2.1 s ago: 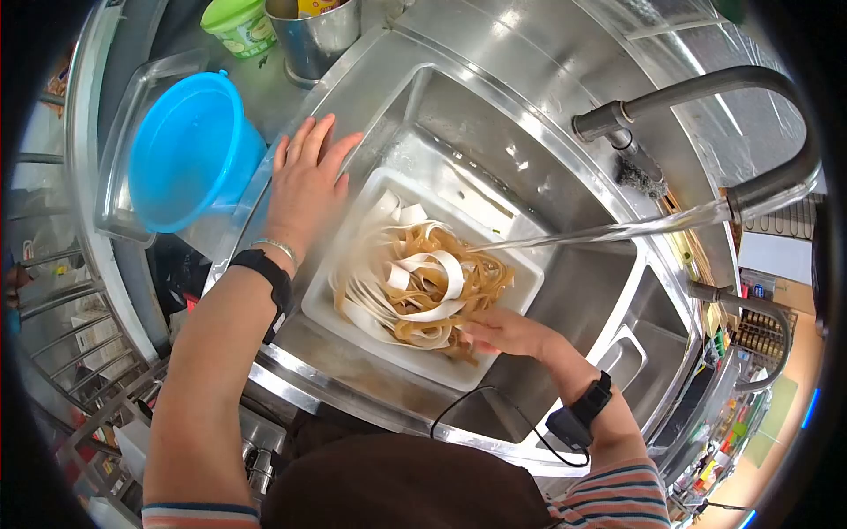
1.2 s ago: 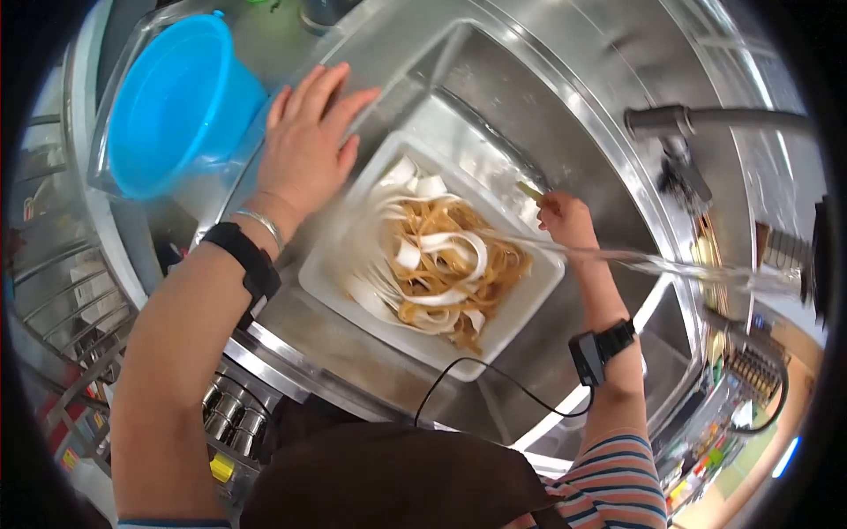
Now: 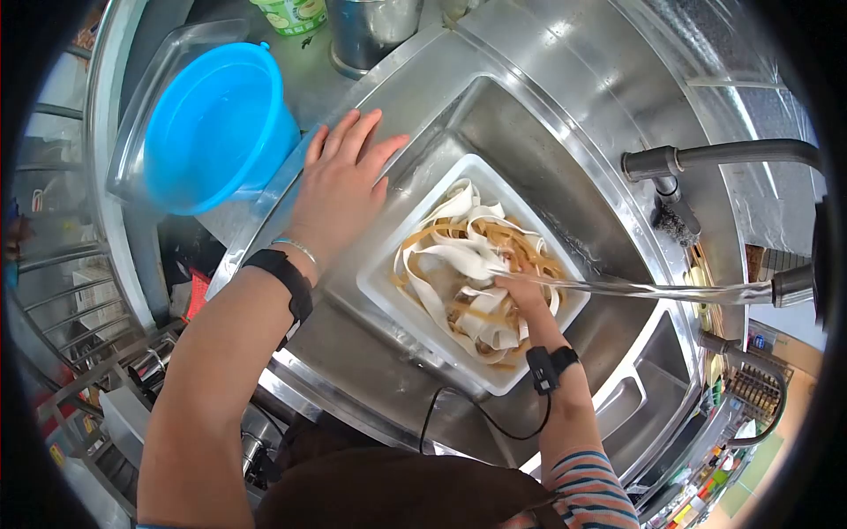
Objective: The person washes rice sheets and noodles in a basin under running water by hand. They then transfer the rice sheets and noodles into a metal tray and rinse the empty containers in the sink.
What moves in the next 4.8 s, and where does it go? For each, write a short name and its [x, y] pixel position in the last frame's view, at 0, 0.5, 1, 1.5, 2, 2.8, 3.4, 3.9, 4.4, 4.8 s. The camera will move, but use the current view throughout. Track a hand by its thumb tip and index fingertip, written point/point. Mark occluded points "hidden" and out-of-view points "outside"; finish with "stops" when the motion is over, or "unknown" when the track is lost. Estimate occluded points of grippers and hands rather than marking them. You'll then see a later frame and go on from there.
white plastic basin: [474, 276] [475, 271] [487, 271] [495, 269] [482, 266] [478, 272] [467, 257] stops
pile of brown noodles and white rice sheets: [478, 275] [475, 268] [484, 268] [503, 272] [479, 262] [477, 269] [466, 249] [464, 256] [457, 254] [458, 253]
right hand: [495, 277]/[506, 254] [489, 262]/[489, 243] [453, 267]/[453, 226] [523, 280]/[526, 267] [466, 252]/[484, 224] [503, 276]/[524, 266] [471, 309]/[462, 286] [479, 285]/[497, 229] [464, 260]/[465, 236] [484, 242]/[492, 224]

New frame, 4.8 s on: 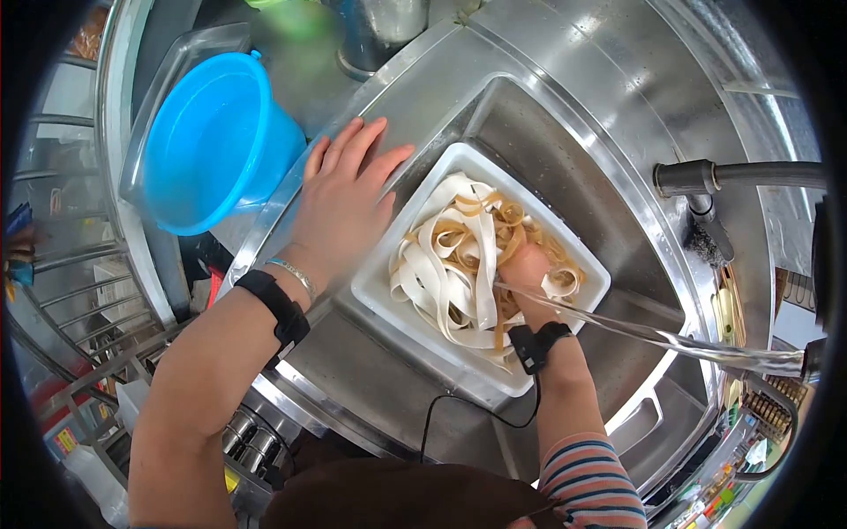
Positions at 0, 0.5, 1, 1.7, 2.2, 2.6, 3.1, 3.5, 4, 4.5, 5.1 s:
white plastic basin: [480, 271] [473, 282] [463, 303] [476, 277] [490, 283] [492, 282] [505, 286] stops
pile of brown noodles and white rice sheets: [478, 263] [469, 284] [464, 310] [482, 274] [490, 280] [497, 272] [507, 288] [509, 275] [513, 282] [508, 284] [507, 287]
right hand: [505, 254]/[515, 234] [514, 314]/[504, 302] [501, 358]/[512, 315] [465, 306]/[466, 291] [480, 295]/[489, 277] [432, 284]/[428, 273] [548, 290]/[553, 265] [451, 295]/[453, 271] [516, 272]/[524, 247] [526, 302]/[527, 278] [520, 341]/[526, 298]

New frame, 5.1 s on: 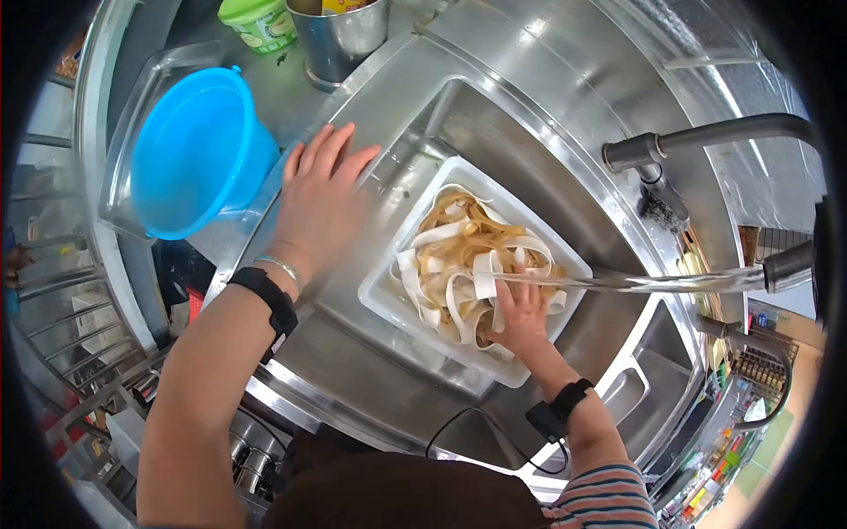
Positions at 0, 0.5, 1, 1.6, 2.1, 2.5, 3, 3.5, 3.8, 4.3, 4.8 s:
pile of brown noodles and white rice sheets: [476, 270] [472, 262] [474, 263] [470, 262] [466, 254] [471, 257] [483, 266] [505, 290] [505, 290] [506, 307] [506, 293]
metal faucet handle: [651, 176] [651, 176] [651, 176] [651, 176] [651, 176] [651, 176] [651, 176] [651, 176] [664, 188] stops
left hand: [355, 190]/[373, 149] [356, 190]/[375, 149] [357, 190]/[375, 151] [355, 189]/[372, 147] [359, 191]/[374, 149] [361, 192]/[377, 148] [356, 193]/[374, 151] [357, 196]/[376, 151] [357, 194]/[376, 151] [356, 196]/[379, 152] [425, 317]/[458, 286]
right hand: [495, 323]/[496, 282] [511, 276]/[504, 272] [436, 319]/[434, 275] [507, 333]/[501, 308] [485, 272]/[498, 258] [492, 287]/[524, 286] [445, 322]/[449, 298] [670, 239]/[684, 215] [658, 229]/[684, 201] [502, 357]/[520, 312] [502, 355]/[520, 321]

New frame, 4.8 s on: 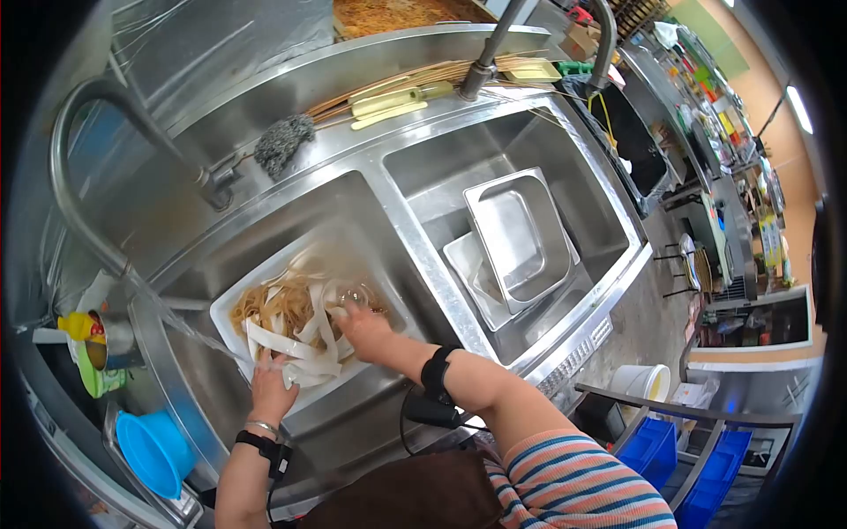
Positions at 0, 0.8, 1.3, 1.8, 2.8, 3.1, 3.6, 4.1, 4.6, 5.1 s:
white plastic basin: [303, 321] [286, 342] stops
deep stainless steel tray: [520, 238] [520, 238] [520, 238] [518, 231] [376, 385] [542, 282] [303, 466] outside [289, 525] [296, 516]
left hand: [295, 389]/[283, 356] [285, 460]/[274, 442] [280, 479]/[278, 470] [267, 489]/[267, 482] [258, 517]/[254, 497] [261, 519]/[258, 504] outside outside outside outside
right hand: [358, 345]/[336, 318] [471, 330]/[471, 326] [461, 335]/[458, 328] [486, 273]/[493, 269] [499, 457]/[482, 462] [594, 383]/[593, 376] [454, 524]/outside [323, 493]/[300, 491] [330, 370]/[295, 351] [296, 394]/[275, 378]

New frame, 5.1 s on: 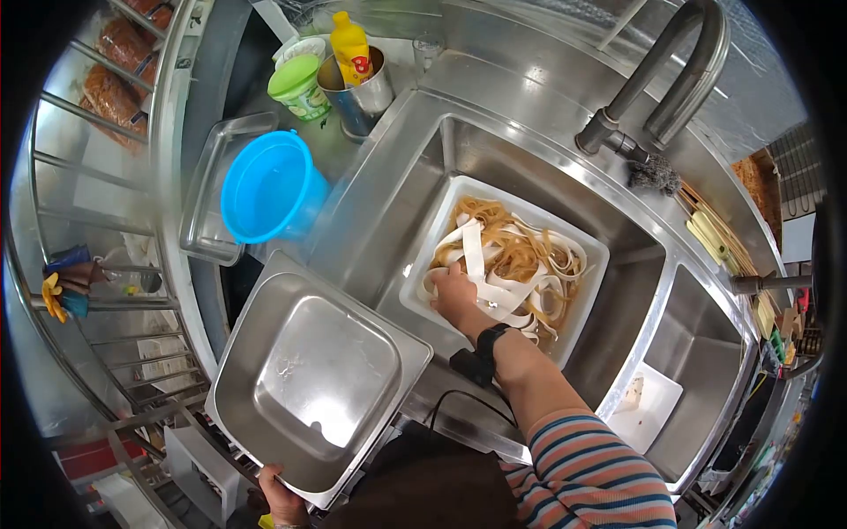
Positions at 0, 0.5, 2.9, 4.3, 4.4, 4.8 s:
pile of brown noodles and white rice sheets: [507, 266] [501, 271] [519, 287] stops
deep stainless steel tray: [319, 378] [318, 382] [328, 410] [341, 383] [342, 379] [334, 376]
long white rice sheet strip: [466, 284] [481, 285] hidden [367, 373] [393, 356] [409, 384]
left hand: [275, 465]/[279, 445] [277, 461]/[274, 436] [298, 405]/[290, 353] [276, 420]/[268, 415] [278, 421]/[269, 419] [278, 418]/[267, 422]
right hand: [437, 305]/[438, 277] [482, 252]/[480, 264] unknown

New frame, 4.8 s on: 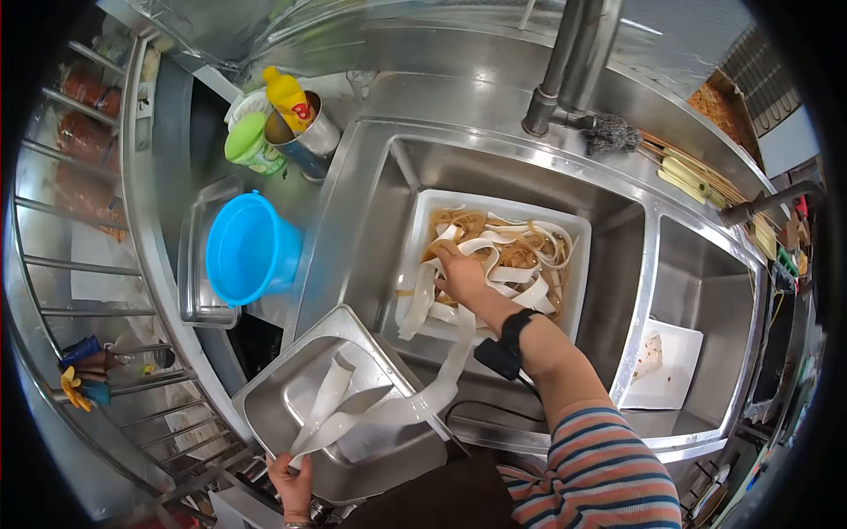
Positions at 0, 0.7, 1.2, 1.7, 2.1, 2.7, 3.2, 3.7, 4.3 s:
long white rice sheet strip: [421, 402] [437, 403] [430, 365] [381, 415] [341, 410] [346, 384] [341, 400] [339, 422] [350, 428]
left hand: [306, 460]/[297, 466] [306, 463]/[299, 468] [305, 460]/[297, 464] [309, 462]/[298, 461] [310, 453]/[297, 451] [323, 454]/[300, 440] [305, 448]/[297, 438] [299, 447]/[297, 441] [296, 446]/[295, 443]
right hand: [439, 281]/[435, 251] [472, 241]/[467, 229] [534, 173]/[500, 159] unknown

